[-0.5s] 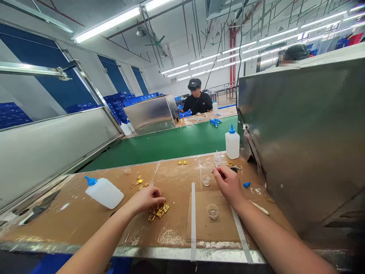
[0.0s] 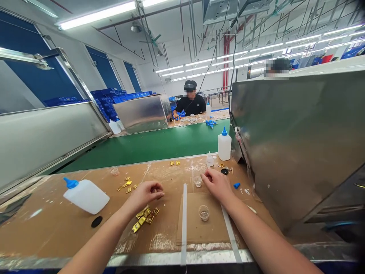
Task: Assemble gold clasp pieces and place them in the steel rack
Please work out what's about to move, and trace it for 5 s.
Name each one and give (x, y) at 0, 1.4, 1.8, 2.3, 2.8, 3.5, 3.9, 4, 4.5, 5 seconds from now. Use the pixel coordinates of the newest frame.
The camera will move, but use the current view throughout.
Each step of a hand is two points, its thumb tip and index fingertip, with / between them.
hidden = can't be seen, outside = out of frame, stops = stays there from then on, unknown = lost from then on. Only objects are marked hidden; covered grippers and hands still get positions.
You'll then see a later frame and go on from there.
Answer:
square gold clasp plate: hidden (190, 191) (186, 175) (186, 178) (185, 177) (185, 178) (186, 182) (188, 185) (191, 189) (190, 189)
left hand: (166, 195)/(163, 195) (193, 194)/(190, 193) (190, 174)/(190, 171) (187, 175)/(189, 174) (190, 178)/(189, 173) (190, 178)/(189, 174) (192, 183)/(190, 181) (193, 188)/(192, 184) (196, 192)/(194, 188) (196, 193)/(193, 188)
right hand: (202, 175)/(206, 180) (202, 179)/(206, 186) (202, 179)/(206, 185) (202, 179)/(206, 185) (202, 180)/(206, 185) (201, 180)/(206, 185) (201, 180)/(206, 185) (202, 180)/(206, 185) (203, 178)/(207, 185) (200, 183)/(205, 189)

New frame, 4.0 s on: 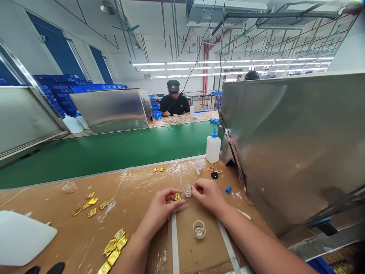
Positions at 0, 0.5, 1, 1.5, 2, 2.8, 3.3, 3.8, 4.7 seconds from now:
right hand: (193, 189)/(199, 194) (195, 186)/(200, 193) (192, 193)/(198, 200) (191, 195)/(198, 201) (193, 190)/(200, 198) (195, 187)/(202, 195) (191, 195)/(198, 202) stops

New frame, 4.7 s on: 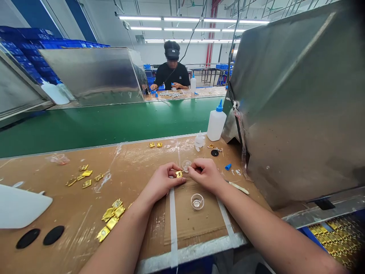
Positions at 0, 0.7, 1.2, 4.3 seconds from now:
square gold clasp plate: (179, 174) (179, 174) (179, 174) (184, 162)
left hand: (187, 179)/(181, 174) (187, 179)/(182, 173) (187, 179)/(182, 173) (193, 163)/(186, 154)
right hand: (190, 169)/(198, 175) (190, 171)/(197, 176) (190, 172)/(197, 177) (238, 231)/(239, 239)

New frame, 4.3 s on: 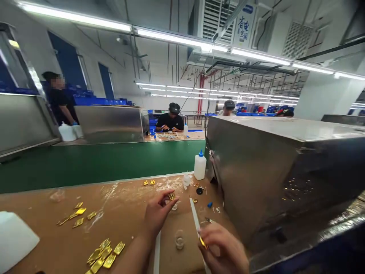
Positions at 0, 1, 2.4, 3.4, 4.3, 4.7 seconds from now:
gold ring piece: (202, 242) (191, 189) (183, 194) (186, 191) (182, 195) (177, 197)
right hand: (202, 246)/(200, 247) (191, 189)/(191, 192) (184, 192)/(184, 198) (187, 191)/(189, 195) (183, 194)/(183, 199) (179, 197)/(178, 201)

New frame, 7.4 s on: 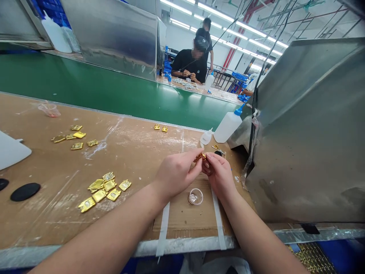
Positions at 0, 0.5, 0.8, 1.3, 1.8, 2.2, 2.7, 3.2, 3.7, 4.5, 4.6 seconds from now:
square gold clasp plate: (201, 157) (202, 158) (203, 156) (198, 158) (211, 171) (209, 172) (211, 165) (215, 159) (207, 161) stops
gold ring piece: (204, 158) (204, 160) (202, 159) (194, 162) (207, 174) (205, 175) (208, 167) (216, 163) (208, 164) stops
left hand: (201, 161)/(205, 152) (200, 161)/(208, 153) (204, 158)/(204, 151) (201, 161)/(191, 147) (208, 173)/(197, 157) (210, 173)/(200, 156) (210, 168)/(202, 152) (203, 164)/(211, 158) (202, 165)/(207, 162) stops
right hand: (207, 155)/(203, 162) (207, 157)/(205, 155) (215, 155)/(211, 154) (218, 161)/(213, 156) (212, 188)/(210, 166) (210, 184)/(204, 167) (214, 173)/(206, 161) (224, 158)/(207, 157) (211, 161)/(202, 167) stops

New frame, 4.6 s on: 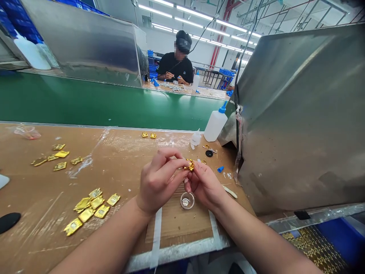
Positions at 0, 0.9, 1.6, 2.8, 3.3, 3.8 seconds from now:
gold ring piece: (190, 167) (192, 169) (191, 169) hidden hidden (192, 176)

